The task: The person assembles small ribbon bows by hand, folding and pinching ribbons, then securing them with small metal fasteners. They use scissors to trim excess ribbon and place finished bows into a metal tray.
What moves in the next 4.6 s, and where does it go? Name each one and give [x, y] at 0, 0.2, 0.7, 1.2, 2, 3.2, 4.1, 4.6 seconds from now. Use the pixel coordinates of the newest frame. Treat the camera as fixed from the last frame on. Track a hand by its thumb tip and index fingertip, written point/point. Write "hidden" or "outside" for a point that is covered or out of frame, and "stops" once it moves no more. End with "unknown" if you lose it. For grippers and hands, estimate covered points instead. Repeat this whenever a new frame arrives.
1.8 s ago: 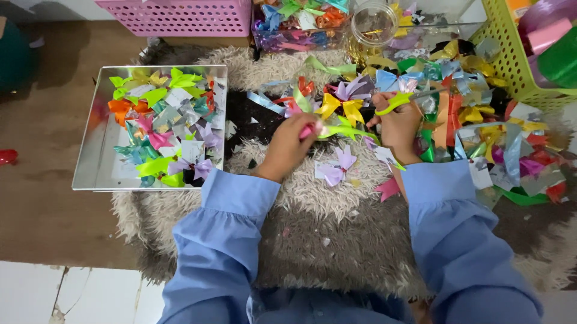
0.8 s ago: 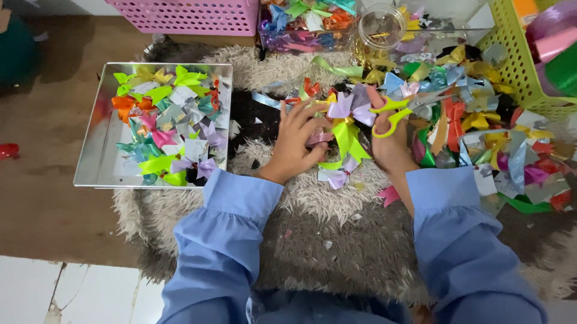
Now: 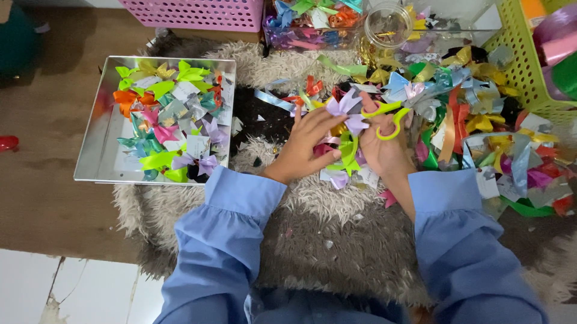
yellow-green handled scissors: [399, 109] [390, 110] [381, 114] [384, 117] [373, 126] [370, 122] [382, 106] [397, 107]
lavender ribbon bow: [347, 111] [336, 109] [328, 107] [329, 106] [330, 103] [204, 88] stops
pale green ribbon strip: [340, 68] [340, 68] [340, 68] [340, 68] [340, 68] [340, 68] [340, 68] [295, 83]
left hand: [342, 155]/[344, 118] [329, 141]/[330, 108] [327, 135]/[325, 106] [326, 136]/[326, 105] [326, 135]/[323, 109] [280, 101]/[265, 85] [305, 128]/[314, 117] [280, 102]/[271, 82]
right hand: [393, 117]/[367, 95] [381, 123]/[356, 103] [371, 129]/[354, 117] [361, 132]/[349, 111] [338, 145]/[340, 141] [346, 141]/[358, 150] [349, 125]/[362, 111] [376, 127]/[392, 115]

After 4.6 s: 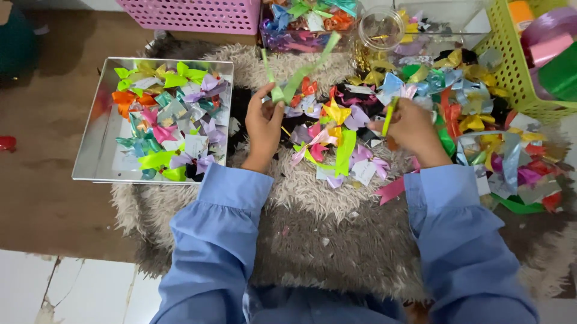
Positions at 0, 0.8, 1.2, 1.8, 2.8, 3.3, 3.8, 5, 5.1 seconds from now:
yellow-green handled scissors: [392, 108] [393, 94] [384, 90] [380, 97] stops
neon green ribbon: [345, 151] [345, 151] [345, 151] [340, 151] [335, 138] [329, 135] [336, 108] [332, 120] [331, 124]
pale green ribbon strip: [293, 83] [297, 82] [297, 74] [298, 74] [318, 98] stops
pink ribbon bow: [316, 141] [318, 134] [293, 104] [315, 114] [320, 109] stops
left hand: [278, 103]/[270, 84] [317, 139]/[308, 133] [286, 106]/[290, 116] [307, 121]/[311, 99] [329, 142]/[335, 132] [303, 135]/[302, 154] [326, 129]/[328, 119] [337, 133]/[333, 128] [334, 129]/[332, 127]
right hand: [372, 128]/[387, 116] [383, 106]/[388, 114] [377, 109]/[383, 108] [354, 140]/[345, 135] [337, 143]/[340, 136] [349, 138]/[348, 143] [348, 138]/[346, 131] [338, 131]/[341, 112] [339, 134]/[342, 124]

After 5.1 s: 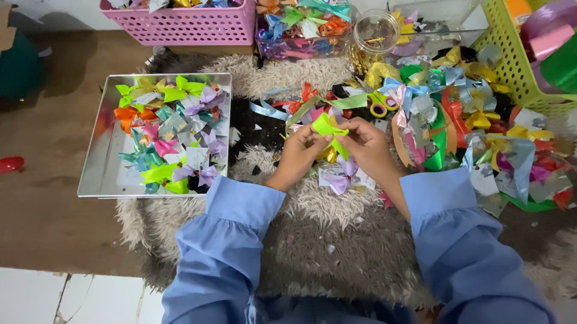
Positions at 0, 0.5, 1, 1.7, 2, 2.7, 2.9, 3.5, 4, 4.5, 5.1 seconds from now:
left hand: [333, 134]/[330, 131] [327, 137]/[319, 139] [329, 132]/[321, 125] [328, 131]/[315, 121] [329, 133]/[317, 121] [333, 135]/[328, 125] stops
right hand: [338, 138]/[341, 127] [341, 134]/[344, 129] [332, 145]/[340, 120] [339, 138]/[343, 114] [341, 138]/[344, 115] [342, 131]/[343, 124] [341, 133]/[342, 125] [342, 131]/[348, 117] stops

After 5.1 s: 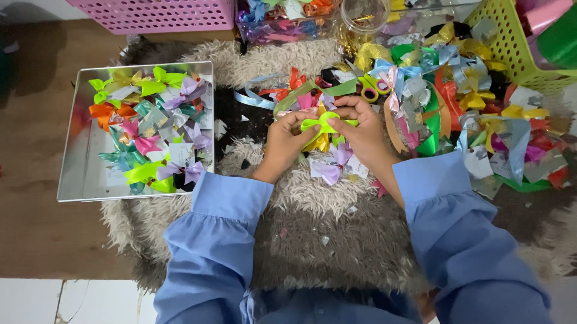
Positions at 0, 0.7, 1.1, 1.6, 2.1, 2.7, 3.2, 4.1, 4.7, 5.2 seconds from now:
neon green ribbon: [325, 123] [320, 115] [320, 115] [318, 115] [317, 116] [318, 116] [318, 115] [308, 112] [312, 114] [312, 108]
gold twist tie: hidden hidden hidden hidden [359, 4] outside outside [305, 118] [306, 112] [301, 104]
left hand: [320, 125]/[316, 113] [311, 120]/[307, 112] [310, 118]/[307, 115] [309, 118]/[307, 113] [308, 119]/[305, 112] [308, 118]/[306, 112] [309, 118]/[308, 113] [311, 115]/[306, 109] [315, 118]/[311, 110] [303, 110]/[299, 106]
right hand: [329, 120]/[338, 104] [334, 111]/[334, 100] [359, 2]/[350, 5] [314, 11]/[337, 47] outside outside outside [312, 130]/[310, 133] [315, 130]/[315, 132] [316, 133]/[331, 141]

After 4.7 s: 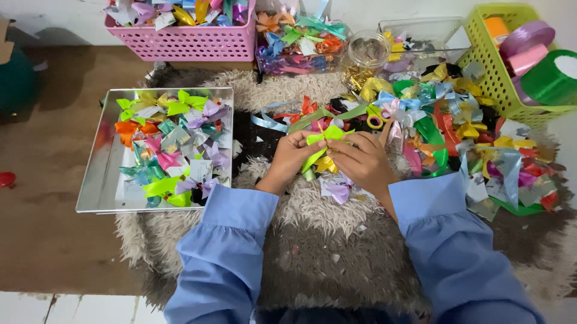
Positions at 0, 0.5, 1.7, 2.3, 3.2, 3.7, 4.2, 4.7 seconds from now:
neon green ribbon: [326, 138] [325, 133] [341, 152] [331, 139] [325, 136] [329, 140] [332, 146] [333, 146]
gold twist tie: [323, 135] [316, 128] [334, 150] [324, 138] [320, 132] [324, 131] [330, 137] [330, 137]
left hand: [328, 141]/[324, 134] [317, 134]/[312, 130] [334, 156]/[334, 147] [324, 143]/[323, 136] [320, 138]/[316, 132] [324, 141]/[318, 133] [331, 146]/[327, 137] [332, 146]/[325, 137]
right hand: [330, 152]/[330, 154] [331, 155]/[344, 163] [338, 153]/[341, 146] [336, 151]/[343, 125] [340, 145]/[338, 139] [334, 154]/[340, 124] [330, 151]/[335, 143] [332, 151]/[340, 148]

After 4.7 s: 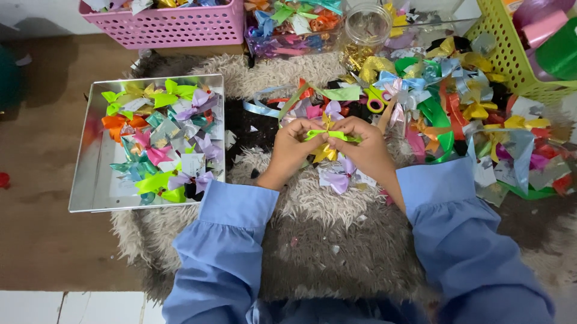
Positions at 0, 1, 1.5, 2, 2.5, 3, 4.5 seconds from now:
left hand: [328, 133]/[321, 124] [327, 138]/[324, 128] [326, 138]/[324, 128] [326, 139]/[326, 141] [328, 138]/[323, 120] stops
right hand: [328, 139]/[337, 136] [334, 135]/[332, 123] [326, 140]/[325, 126] [332, 138]/[331, 127] [334, 136]/[339, 119] [332, 142]/[335, 121] [343, 125]/[344, 121]

